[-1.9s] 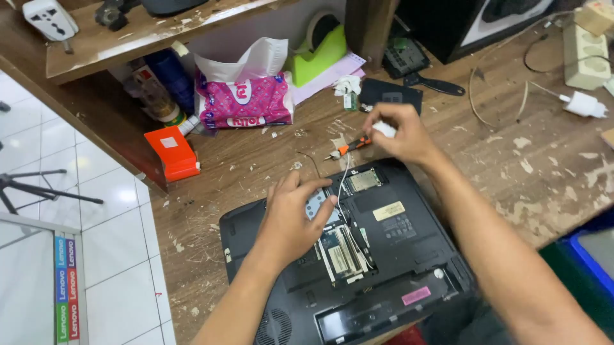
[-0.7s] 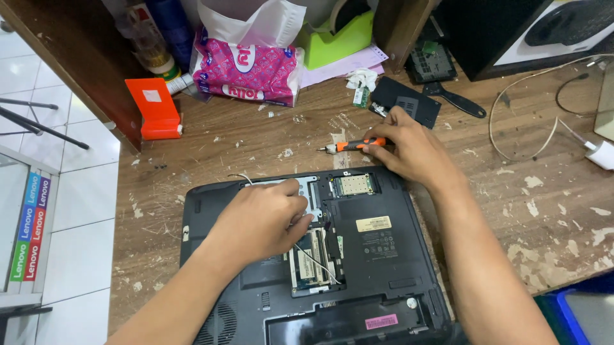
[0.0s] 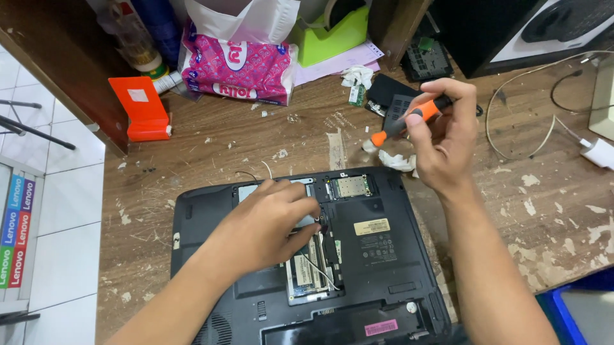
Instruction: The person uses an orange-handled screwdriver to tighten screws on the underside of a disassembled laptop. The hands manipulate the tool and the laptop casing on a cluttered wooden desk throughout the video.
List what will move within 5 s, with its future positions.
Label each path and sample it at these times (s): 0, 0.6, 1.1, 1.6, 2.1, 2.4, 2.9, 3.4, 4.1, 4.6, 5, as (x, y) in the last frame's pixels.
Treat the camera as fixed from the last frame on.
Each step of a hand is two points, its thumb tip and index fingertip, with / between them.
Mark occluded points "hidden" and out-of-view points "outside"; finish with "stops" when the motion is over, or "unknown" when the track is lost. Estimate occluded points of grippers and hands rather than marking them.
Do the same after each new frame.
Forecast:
orange and black screwdriver: (408, 120) (391, 139) (388, 141) (386, 144) (385, 144) (385, 149) (384, 153) (386, 150) (389, 147) (384, 153) (384, 151)
left hand: (310, 227)/(316, 218) (308, 227)/(312, 204) stops
right hand: (412, 109)/(428, 83) (391, 131)/(390, 100) (381, 133)/(380, 108) (372, 141)/(376, 115) (367, 142)/(375, 116) (373, 144)/(370, 119) (381, 147)/(369, 119) (391, 156)/(371, 113) (371, 140)/(381, 123) (367, 157)/(373, 137) (368, 154)/(384, 145)

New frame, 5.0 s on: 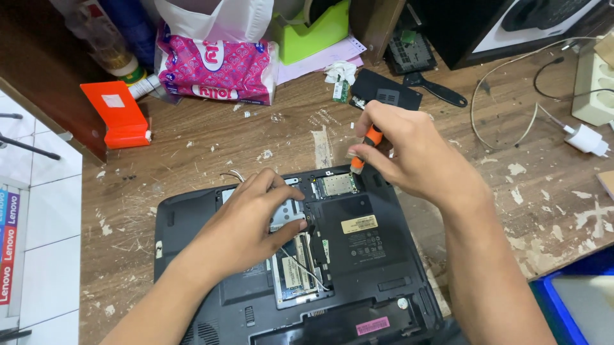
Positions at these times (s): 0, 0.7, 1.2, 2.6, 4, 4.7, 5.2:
orange and black screwdriver: (367, 147) (364, 147) (366, 142) (367, 140) (368, 133) (359, 140) (357, 139)
thin white antenna wire: (284, 251) (298, 229) stops
left hand: (303, 225)/(302, 202) (353, 177)/(341, 144) (368, 164)/(371, 158) (372, 170)/(366, 151) (370, 159)/(358, 149) (371, 164)/(359, 146) (361, 161)/(356, 143)
right hand: (353, 151)/(367, 141) (344, 137)/(338, 115) (351, 134)/(338, 124) (345, 132)/(348, 129) (355, 121)/(340, 109) (362, 121)/(336, 118) (345, 129)/(328, 123)

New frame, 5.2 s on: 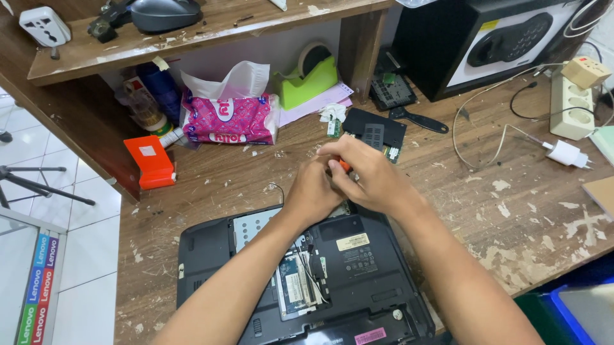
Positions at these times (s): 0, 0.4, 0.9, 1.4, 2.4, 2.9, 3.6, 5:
left hand: (352, 187)/(347, 172) (352, 184)/(347, 176) (356, 184)/(353, 176) (356, 189)/(352, 164) (359, 191)/(352, 171) (357, 188)/(347, 172) (353, 182)/(346, 173) (349, 191)/(349, 184)
right hand: (330, 160)/(316, 157) (328, 164)/(322, 163) (343, 159)/(323, 154) (344, 161)/(330, 158) (334, 158)/(329, 151) (325, 161)/(322, 145) (329, 160)/(318, 140) (337, 164)/(323, 156)

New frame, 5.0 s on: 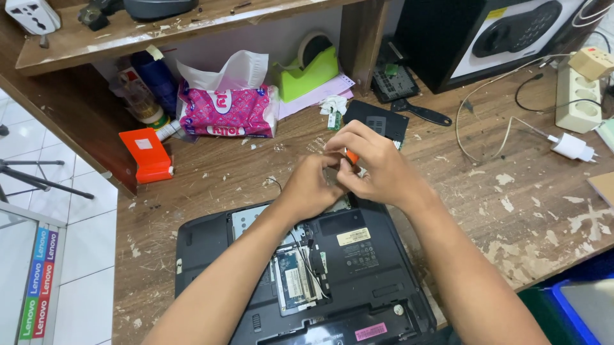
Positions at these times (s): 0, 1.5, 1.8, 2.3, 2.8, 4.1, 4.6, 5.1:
right hand: (338, 157)/(324, 149) (331, 153)/(324, 149) (340, 156)/(325, 150) (338, 157)/(327, 153) (337, 159)/(326, 152) (341, 159)/(328, 156) (338, 154)/(331, 152) (344, 154)/(334, 156)

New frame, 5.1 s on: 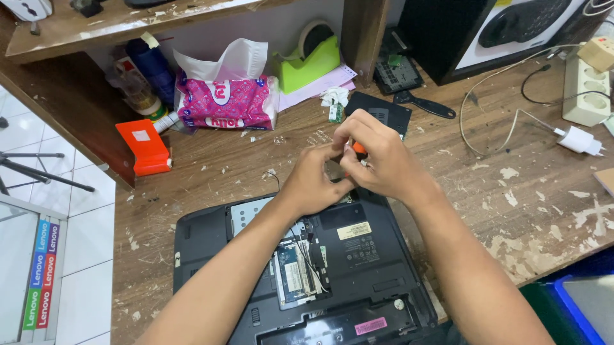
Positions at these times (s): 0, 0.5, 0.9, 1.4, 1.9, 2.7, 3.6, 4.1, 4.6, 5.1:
orange and black screwdriver: (358, 150) (355, 151) (354, 152) (357, 152) (358, 151) (353, 152) (357, 152) (355, 152) (358, 148) (374, 138)
left hand: (356, 178)/(351, 169) (354, 179)/(348, 164) (353, 175)/(348, 167) (358, 174)/(356, 167) (358, 177)/(351, 158) (354, 173)/(350, 165) (360, 173)/(353, 157) (361, 175)/(351, 152) (363, 177)/(352, 161) (360, 160)/(357, 151)
right hand: (344, 147)/(335, 149) (341, 146)/(338, 147) (337, 148)/(336, 148) (346, 151)/(339, 149) (345, 143)/(335, 141) (337, 149)/(330, 143) (340, 144)/(338, 141) (344, 146)/(331, 141) (344, 139)/(335, 137) (369, 115)/(364, 112)

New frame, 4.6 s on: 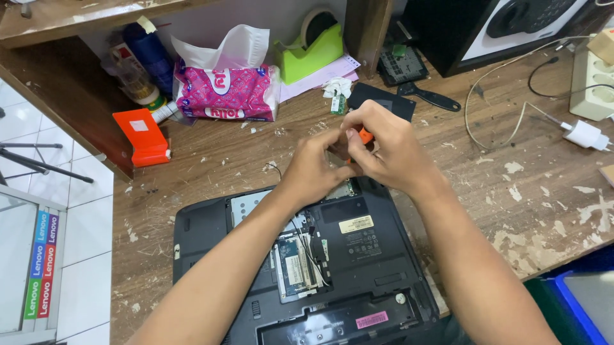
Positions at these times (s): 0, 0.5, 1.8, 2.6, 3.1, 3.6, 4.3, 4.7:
orange and black screwdriver: (363, 140) (379, 130) (398, 113) (386, 115) stops
left hand: (367, 170)/(356, 153) (364, 152)/(361, 143) (337, 144)/(339, 121) (144, 188)/(149, 182) (126, 196)/(133, 181) (124, 195)/(130, 173) (127, 195)/(133, 173) (136, 196)/(144, 194)
right hand: (348, 130)/(339, 128) (374, 105)/(369, 102) (409, 84)/(412, 78) (391, 90)/(392, 82) (391, 94)/(391, 84) (387, 95)/(386, 83) (389, 92)/(388, 82) (392, 89)/(391, 82)

